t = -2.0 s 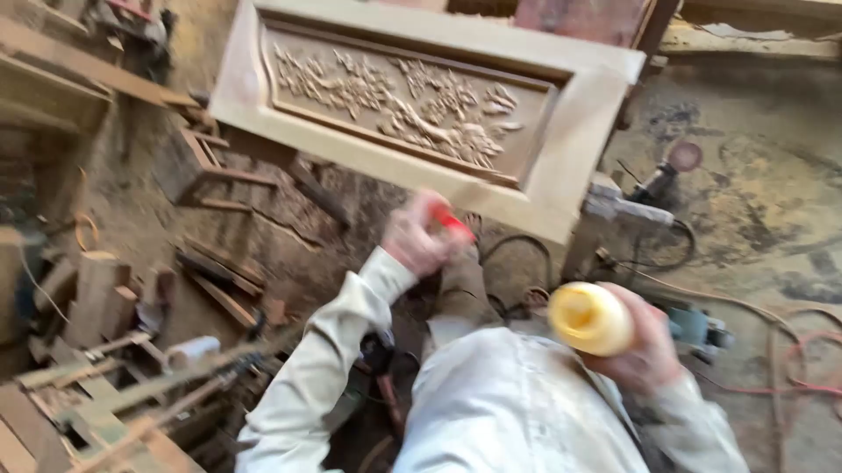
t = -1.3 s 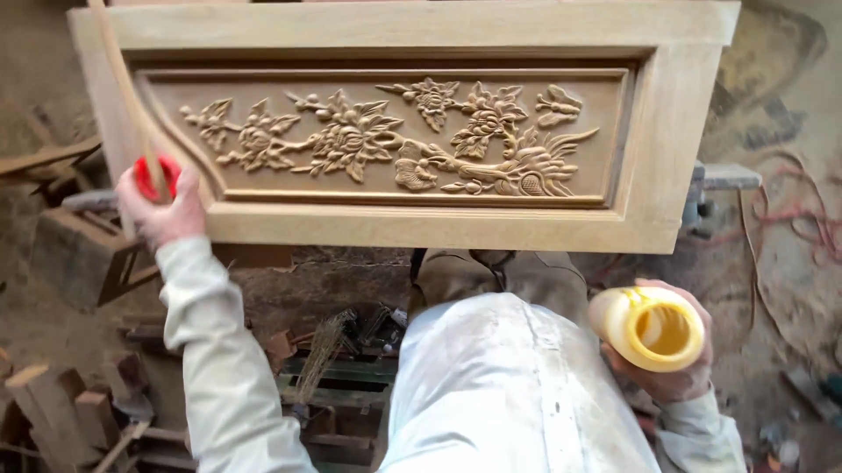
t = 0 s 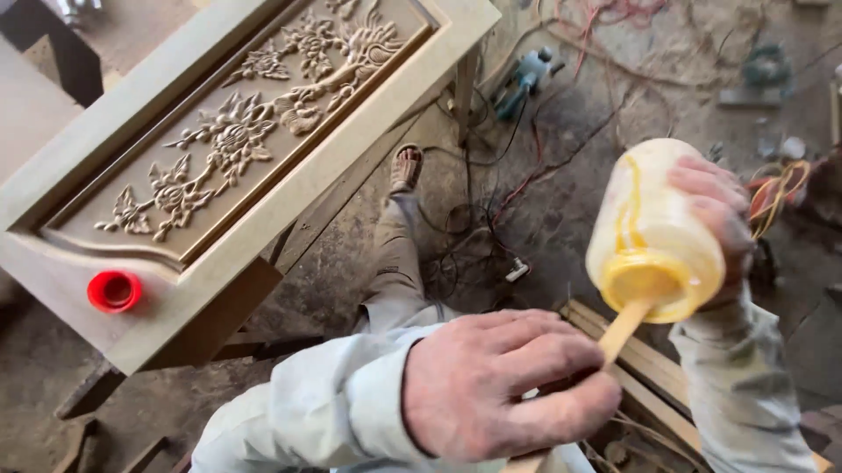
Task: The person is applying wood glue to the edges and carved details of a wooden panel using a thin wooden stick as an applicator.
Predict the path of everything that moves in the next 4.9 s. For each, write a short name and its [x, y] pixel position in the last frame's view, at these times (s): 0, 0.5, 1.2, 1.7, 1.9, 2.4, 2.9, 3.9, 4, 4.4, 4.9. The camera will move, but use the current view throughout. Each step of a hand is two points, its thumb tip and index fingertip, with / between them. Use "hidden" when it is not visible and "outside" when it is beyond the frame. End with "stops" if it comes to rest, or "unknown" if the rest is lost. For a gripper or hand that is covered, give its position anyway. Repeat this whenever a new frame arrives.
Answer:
white plastic glue jar: [654, 230] [685, 251] [603, 224] [598, 233] [602, 238] [551, 263] [472, 243] [483, 176] [486, 175] [491, 166] [472, 144]
thin wooden stick: [595, 368] [588, 418] [533, 335] [468, 348] [363, 304] [382, 270] [364, 265] [257, 206] [264, 208] [297, 199] [271, 185]
left hand: [564, 451]/[612, 389] [644, 347]/[651, 335] [560, 293]/[588, 277] [518, 343]/[543, 314] [417, 304]/[427, 295] [322, 267]/[326, 263] [298, 258]/[311, 254] [255, 215]/[262, 207] [267, 214]/[271, 207] [317, 206]/[310, 194] [290, 167]/[292, 184]
right hand: [648, 236]/[685, 217] [664, 248]/[738, 235] [583, 228]/[642, 205] [559, 261]/[640, 210] [557, 265]/[641, 203] [510, 286]/[567, 227] [437, 266]/[484, 210] [452, 206]/[490, 147] [455, 207]/[494, 148] [467, 195]/[498, 139] [450, 179]/[475, 117]

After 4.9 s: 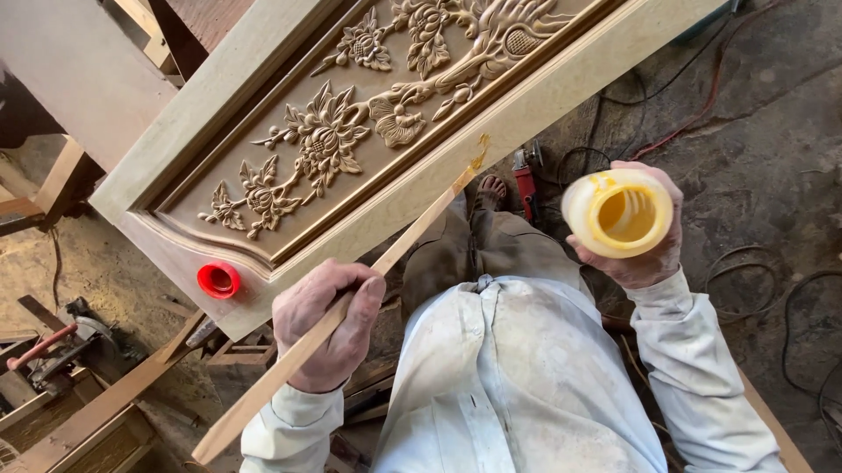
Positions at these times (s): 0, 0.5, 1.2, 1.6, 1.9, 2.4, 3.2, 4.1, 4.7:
white plastic glue jar: [618, 213] [593, 211] [605, 207] [609, 206] [612, 208] [615, 208] [615, 209] [626, 210] [620, 207]
thin wooden stick: [353, 297] [319, 270] [326, 262] [347, 240] [356, 245] [356, 254] [369, 232] [413, 193] [338, 259]
left hand: [376, 280]/[376, 282] [389, 217]/[390, 216] [368, 224]/[375, 220] [372, 214]/[379, 208] [367, 232]/[373, 223] [353, 252]/[358, 241] [384, 214]/[391, 205] [421, 183]/[423, 175] [346, 245]/[349, 236]
right hand: [572, 247]/[639, 176] [556, 248]/[616, 169] [564, 240]/[628, 165] [570, 241]/[635, 166] [571, 241]/[637, 166] [576, 242]/[642, 166] [574, 243]/[638, 169] [583, 241]/[652, 168] [579, 240]/[647, 166]

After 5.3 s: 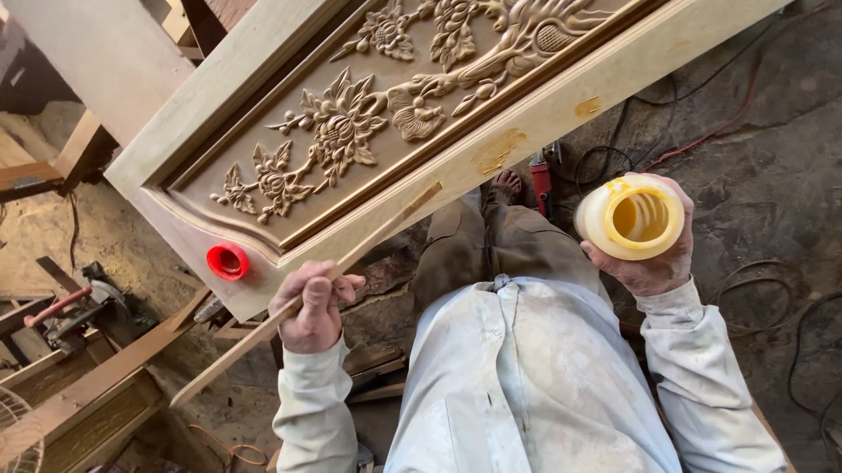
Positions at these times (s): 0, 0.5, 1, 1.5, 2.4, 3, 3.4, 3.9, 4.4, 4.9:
white plastic glue jar: [630, 217] [624, 215] [623, 215] [624, 212] [613, 215] [612, 218] [609, 219] [607, 219] stops
thin wooden stick: [313, 289] [343, 309] [343, 302] [331, 300] [350, 277] [350, 272] [331, 301] [344, 296] [352, 286] [358, 281]
left hand: [320, 284]/[330, 267] [374, 286]/[367, 280] [373, 281]/[368, 274] [348, 296]/[342, 285] [365, 277]/[357, 260] [368, 268]/[361, 253] [348, 300]/[341, 287] [352, 302]/[349, 288] [359, 291]/[357, 277] [367, 281]/[366, 266]
right hand: [586, 249]/[656, 186] [580, 247]/[645, 183] [581, 248]/[647, 181] [580, 246]/[644, 179] [574, 248]/[634, 180] [573, 251]/[631, 185] [572, 252]/[628, 187] [569, 253]/[626, 185] stops

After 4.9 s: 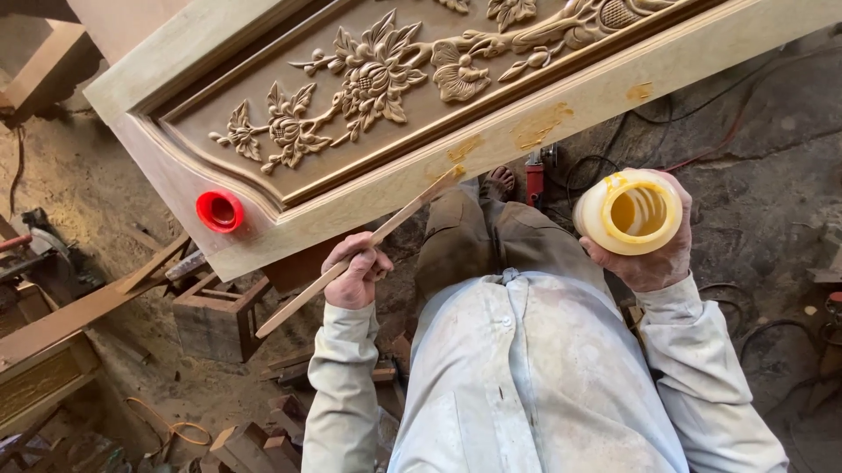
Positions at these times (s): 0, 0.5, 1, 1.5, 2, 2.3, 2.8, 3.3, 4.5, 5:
white plastic glue jar: [629, 212] [630, 215] [638, 219] [642, 219] [646, 220] [640, 215] stops
thin wooden stick: [360, 251] [338, 275] [407, 235] [417, 228] [429, 205] [365, 237] [373, 225] [385, 227] [324, 268] [333, 264]
left hand: [370, 253]/[371, 237] [358, 266]/[361, 256] [446, 219]/[447, 210] [457, 210]/[455, 202] [464, 192]/[463, 181] [387, 214]/[397, 209] [389, 204]/[398, 197] [419, 194]/[427, 189] [323, 258]/[333, 253] [338, 250]/[349, 244]
right hand: [585, 244]/[654, 178] [586, 244]/[657, 183] [590, 249]/[673, 182] [594, 247]/[675, 183] [596, 248]/[682, 181] [593, 248]/[672, 178] [595, 245]/[675, 175] [592, 244]/[671, 174] [591, 240]/[663, 178] [590, 242]/[662, 182]

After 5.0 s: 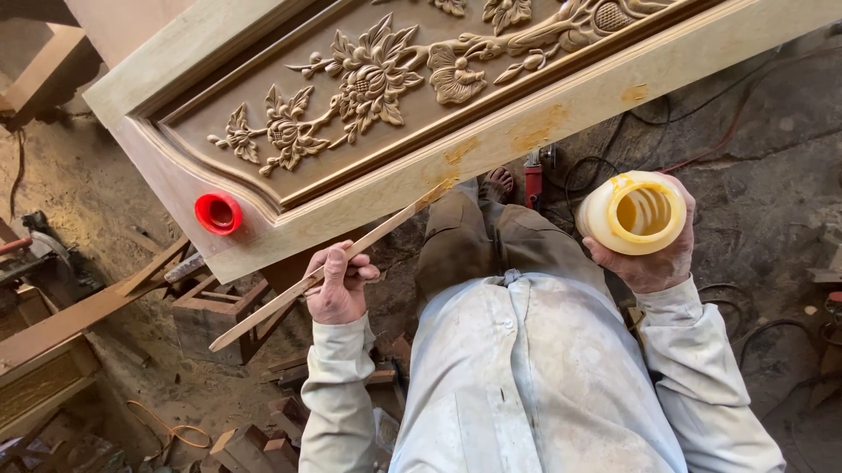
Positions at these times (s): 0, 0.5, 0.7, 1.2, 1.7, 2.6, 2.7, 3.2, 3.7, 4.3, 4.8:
white plastic glue jar: [631, 213] [633, 215] [633, 217] [642, 213] [643, 212] [645, 214] [647, 217] [645, 215] [664, 220] [829, 182] outside
thin wooden stick: [331, 265] [396, 240] [403, 237] [401, 229] [417, 222] [421, 215] [412, 223] [391, 234] [389, 245] [759, 232] outside
left hand: [337, 251]/[348, 245] [423, 231]/[422, 221] [436, 223]/[436, 215] [417, 226]/[417, 214] [431, 216]/[430, 204] [438, 207]/[435, 193] [424, 218]/[422, 203] [412, 221]/[410, 208] [404, 246]/[407, 228] outside outside
right hand: [589, 242]/[660, 181] [588, 242]/[665, 176] [597, 249]/[660, 181] [597, 243]/[679, 175] [596, 244]/[677, 176] [595, 242]/[676, 180] [595, 245]/[678, 182] [601, 246]/[682, 190] [618, 248]/[700, 194] [772, 172]/outside outside

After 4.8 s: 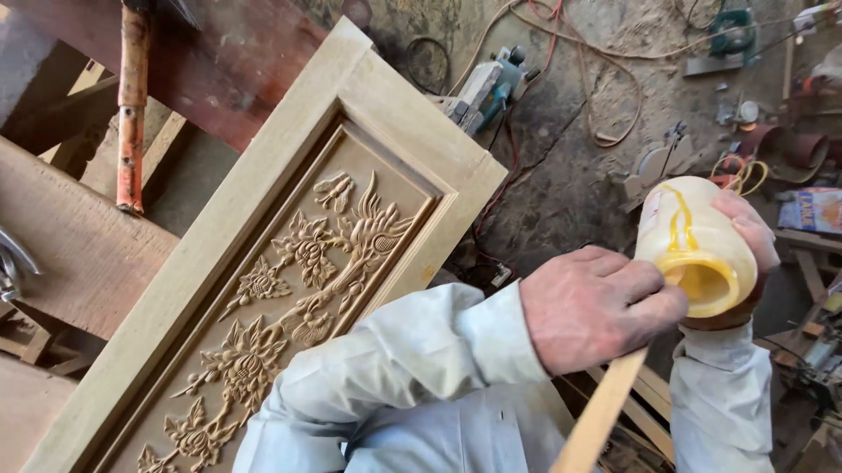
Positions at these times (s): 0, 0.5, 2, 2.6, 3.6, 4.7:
white plastic glue jar: [695, 246] [714, 254] [705, 263] [600, 258] [557, 242] [563, 239]
thin wooden stick: [618, 377] [691, 361] [637, 311] [459, 278] [388, 319] [392, 314]
left hand: [658, 315]/[670, 297] [705, 305]/[730, 297] [690, 317]/[702, 306] [440, 277]/[430, 269] [401, 316]/[402, 312] [396, 325]/[398, 326]
right hand: [680, 239]/[734, 231] [708, 248]/[751, 238] [664, 272]/[741, 245] [570, 283]/[615, 228] [528, 261]/[568, 211] [535, 257]/[574, 209]

